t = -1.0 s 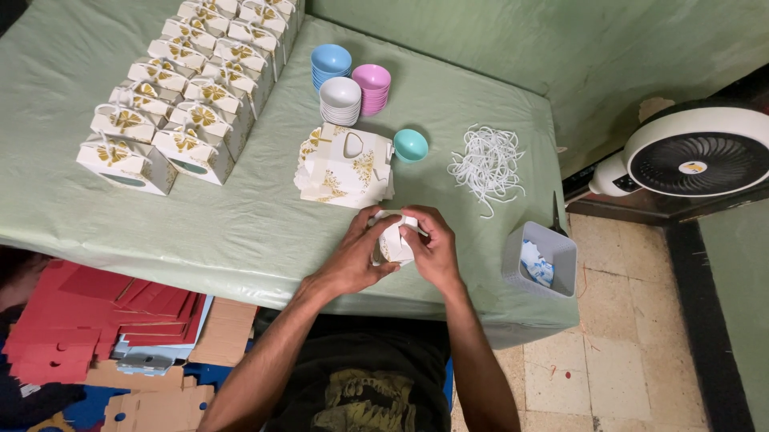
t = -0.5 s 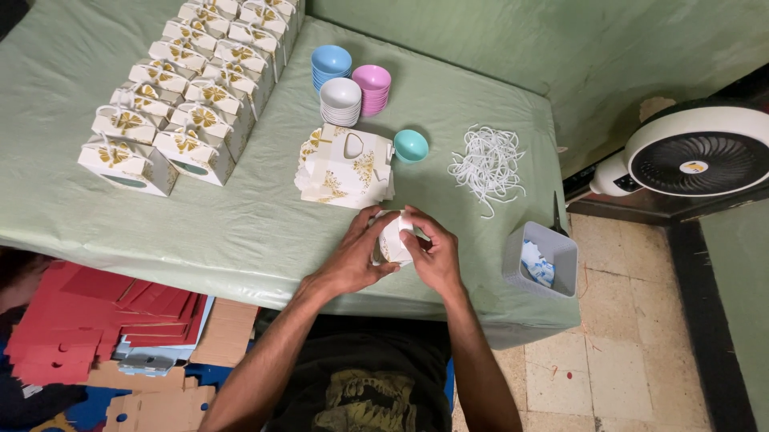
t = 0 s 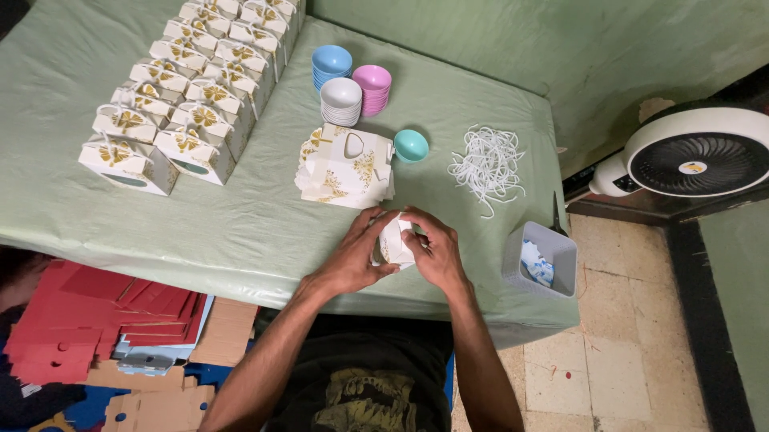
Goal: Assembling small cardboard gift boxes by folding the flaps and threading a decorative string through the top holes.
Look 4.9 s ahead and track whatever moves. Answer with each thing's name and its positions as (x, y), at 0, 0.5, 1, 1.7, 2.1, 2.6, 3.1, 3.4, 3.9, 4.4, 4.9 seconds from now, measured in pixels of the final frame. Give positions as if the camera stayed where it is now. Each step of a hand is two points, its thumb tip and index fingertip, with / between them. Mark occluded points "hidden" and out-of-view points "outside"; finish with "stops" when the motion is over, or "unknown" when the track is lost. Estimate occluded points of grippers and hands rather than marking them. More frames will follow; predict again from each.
left hand: (398, 270)/(398, 213) (399, 272)/(401, 214) (397, 272)/(398, 214) (397, 272)/(392, 219) (395, 271)/(391, 217) (394, 272)/(391, 217) (395, 273)/(392, 216) (394, 272)/(392, 216) (393, 274)/(391, 215) (389, 269)/(383, 211) (401, 270)/(379, 209)
right hand: (405, 232)/(401, 216) (409, 230)/(406, 219) (406, 231)/(399, 220) (404, 231)/(399, 221) (403, 232)/(398, 225) (408, 223)/(401, 218) (405, 224)/(402, 221) (401, 224)/(400, 220) (397, 230)/(399, 222) (397, 225)/(395, 207) (405, 216)/(398, 201)

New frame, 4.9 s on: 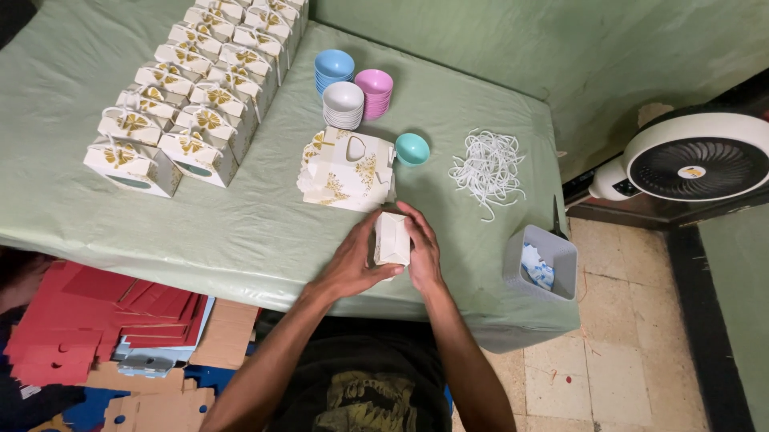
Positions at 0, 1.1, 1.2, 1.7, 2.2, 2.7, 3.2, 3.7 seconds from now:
white gift box with gold print: (392, 240) (377, 242) (382, 241) (381, 240) (412, 248) (408, 250) (407, 248) (400, 249)
left hand: (404, 271)/(381, 211) (373, 226)/(381, 217) (354, 218)/(381, 223) (358, 211)/(390, 230) (387, 232)/(395, 252) (400, 239)/(405, 230) (400, 258)/(394, 255) (395, 267)/(384, 220)
right hand: (407, 217)/(400, 203) (414, 263)/(406, 226) (411, 269)/(408, 227) (399, 268)/(400, 231) (439, 241)/(433, 245) (418, 236)/(418, 243) (417, 238)/(421, 233) (416, 240)/(420, 231)

